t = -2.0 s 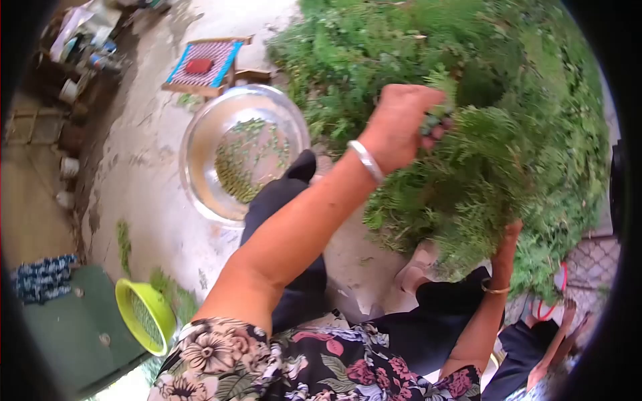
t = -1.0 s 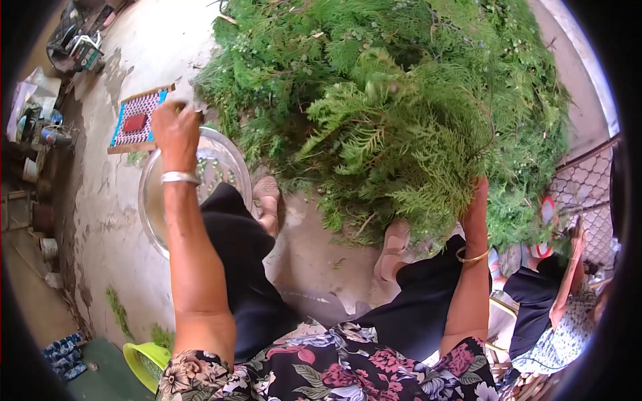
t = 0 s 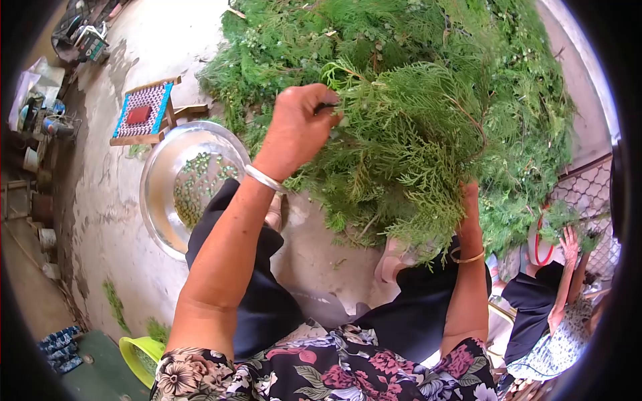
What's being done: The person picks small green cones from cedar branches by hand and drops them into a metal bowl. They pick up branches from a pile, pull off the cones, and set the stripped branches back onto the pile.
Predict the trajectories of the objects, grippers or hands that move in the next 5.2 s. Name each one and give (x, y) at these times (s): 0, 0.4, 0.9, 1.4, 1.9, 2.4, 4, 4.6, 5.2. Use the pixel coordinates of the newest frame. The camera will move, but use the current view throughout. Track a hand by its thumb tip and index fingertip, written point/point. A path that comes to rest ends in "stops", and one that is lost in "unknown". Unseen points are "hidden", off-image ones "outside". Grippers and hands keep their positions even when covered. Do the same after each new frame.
leafy green cedar branch: (413, 140) (413, 143) (397, 151) (408, 142) (406, 150) (399, 155) (352, 176) (391, 176) (388, 183)
left hand: (338, 113)/(327, 112) (361, 126)/(350, 135) (311, 124)/(316, 111) (192, 115)/(187, 110) (333, 130)/(319, 127) (330, 134)/(314, 132) (344, 173)/(357, 154) (349, 162)/(352, 145) (377, 173)/(371, 149)
right hand: (463, 175)/(450, 172) (454, 176)/(449, 183) (453, 173)/(449, 180) (483, 186)/(467, 173) (461, 178)/(446, 166) (445, 187)/(439, 186) (402, 222)/(421, 145) (430, 189)/(431, 163) (425, 196)/(419, 166)

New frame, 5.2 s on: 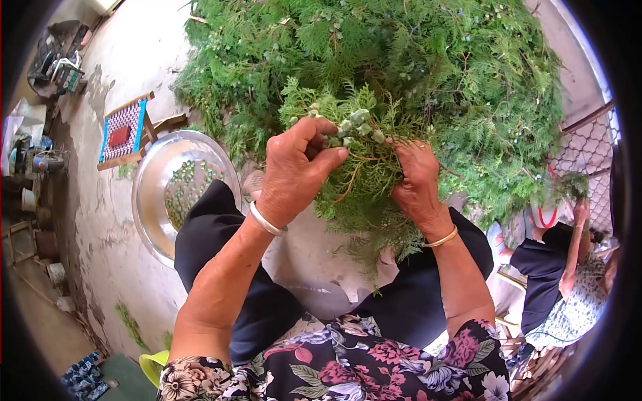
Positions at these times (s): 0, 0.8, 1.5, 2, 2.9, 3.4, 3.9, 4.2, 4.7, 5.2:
leafy green cedar branch: (359, 162) (360, 163) (357, 167) (357, 167) (354, 181) (356, 174) (354, 181) (353, 176) (356, 191) (349, 175)
left hand: (340, 153)/(330, 129) (255, 99)/(259, 95) (324, 145)/(327, 125) (270, 102)/(284, 105) (340, 157)/(340, 139) (263, 95)/(278, 103) (332, 154)/(323, 152) (270, 97)/(281, 107) (350, 166)/(345, 152) (226, 118)/(229, 116)
right hand: (403, 170)/(389, 139) (406, 174)/(396, 145) (404, 176)/(391, 147) (404, 178)/(394, 149) (392, 185)/(376, 162) (403, 180)/(387, 154) (395, 184)/(378, 159) (399, 185)/(384, 158) (388, 186)/(373, 162) (395, 180)/(380, 153)

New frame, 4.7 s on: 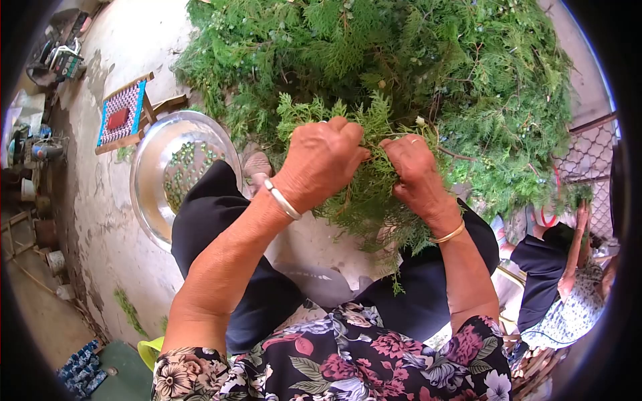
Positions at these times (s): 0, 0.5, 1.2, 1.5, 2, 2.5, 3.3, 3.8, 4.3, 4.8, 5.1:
leafy green cedar branch: (365, 175) (359, 158) (361, 146) (371, 141) (368, 143) (375, 142) (375, 140) (375, 148) (377, 148) stops
left hand: (361, 148)/(357, 133) (230, 92)/(233, 90) (315, 113)/(308, 101) (341, 119)/(333, 113) (339, 107)/(339, 102) (342, 108)/(339, 125) (297, 69)/(303, 74) (346, 120)/(345, 109) (351, 139)/(358, 123) (356, 145)/(361, 134) (354, 148)/(360, 135)
right hand: (398, 172)/(385, 146) (407, 165)/(393, 136) (408, 157)/(398, 125) (415, 153)/(405, 122) (415, 155)/(403, 125) (421, 156)/(411, 123) (422, 156)/(411, 125) (416, 155)/(406, 127) (415, 157)/(406, 125) (412, 158)/(403, 128) (412, 158)/(402, 129)

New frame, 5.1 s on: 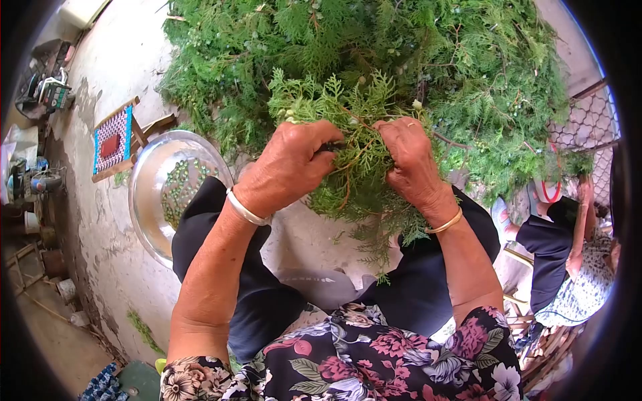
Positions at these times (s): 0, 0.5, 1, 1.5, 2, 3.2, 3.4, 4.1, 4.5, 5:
leafy green cedar branch: (357, 153) (351, 157) (352, 150) (349, 164) (348, 172) (354, 153) (356, 153) (357, 148) (349, 145) (354, 144)
left hand: (328, 153)/(334, 140) (325, 162)/(320, 152) (268, 103)/(286, 105) (329, 139)/(327, 131) (340, 148)/(337, 144) (299, 94)/(295, 114) (313, 97)/(288, 100) (172, 101)/(173, 104) (135, 182)/(119, 178) (298, 134)/(291, 133)
right hand: (394, 155)/(379, 127) (388, 157)/(374, 135) (401, 149)/(389, 127) (384, 164)/(369, 134) (381, 168)/(364, 142) (401, 158)/(381, 128) (400, 160)/(381, 131) (416, 161)/(400, 128) (413, 162)/(398, 127) (407, 158)/(391, 127)

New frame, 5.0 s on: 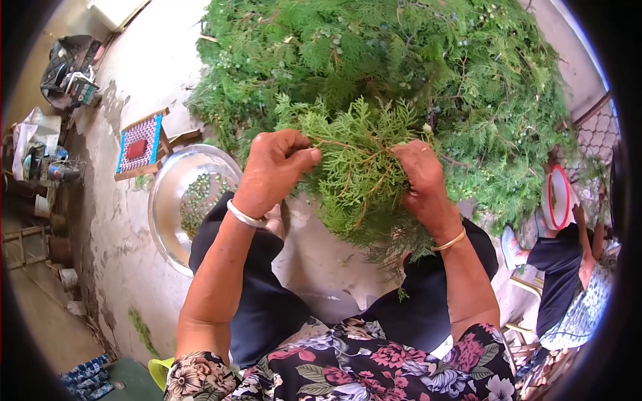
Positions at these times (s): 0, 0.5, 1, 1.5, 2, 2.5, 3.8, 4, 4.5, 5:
leafy green cedar branch: (363, 165) (356, 168) (381, 148) (399, 137) (388, 140) (394, 147) (396, 148) (396, 144) (397, 152) (373, 171)
left hand: (316, 153)/(310, 153) (290, 144)/(284, 145) (170, 166)/(163, 170) (365, 148)/(365, 142) (380, 155)/(379, 147) (375, 149)/(371, 158) (374, 180)/(369, 175) (372, 180)/(364, 172) (346, 136)/(352, 133) (353, 143)/(349, 129)
right hand: (409, 179)/(394, 150) (405, 175)/(391, 151) (421, 154)/(418, 140) (409, 150)/(401, 144) (396, 156)/(388, 144) (413, 143)/(395, 139) (411, 153)/(392, 151) (410, 157)/(394, 152) (393, 161)/(384, 152) (378, 153)/(366, 141)

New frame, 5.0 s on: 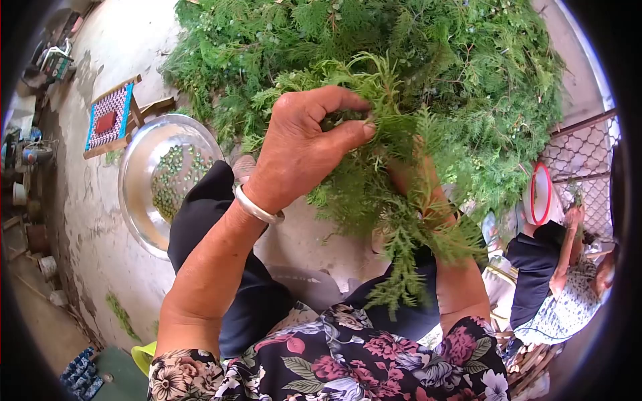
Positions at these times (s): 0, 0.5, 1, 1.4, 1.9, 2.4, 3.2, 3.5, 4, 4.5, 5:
leafy green cedar branch: (376, 155) (356, 157) (372, 144) (359, 145) (342, 186) (344, 196) (350, 210) (345, 206) (325, 188) (340, 157) (379, 115)
left hand: (363, 123)/(358, 106) (330, 119)/(327, 114) (240, 67)/(242, 52) (263, 62)/(278, 69) (369, 155)/(363, 151) (351, 110)/(352, 114) (363, 185)/(358, 176) (355, 134)/(359, 131) (122, 167)/(117, 158) (247, 169)/(239, 147) (334, 112)/(335, 86)
right hand: (385, 136)/(371, 120) (386, 166)/(390, 153) (401, 158)/(405, 141) (377, 166)/(375, 149) (332, 215)/(335, 206) (339, 224)/(343, 216) (338, 233)/(339, 224) (340, 227)/(342, 220) (342, 202)/(339, 189) (376, 168)/(379, 139) (438, 131)/(410, 119)

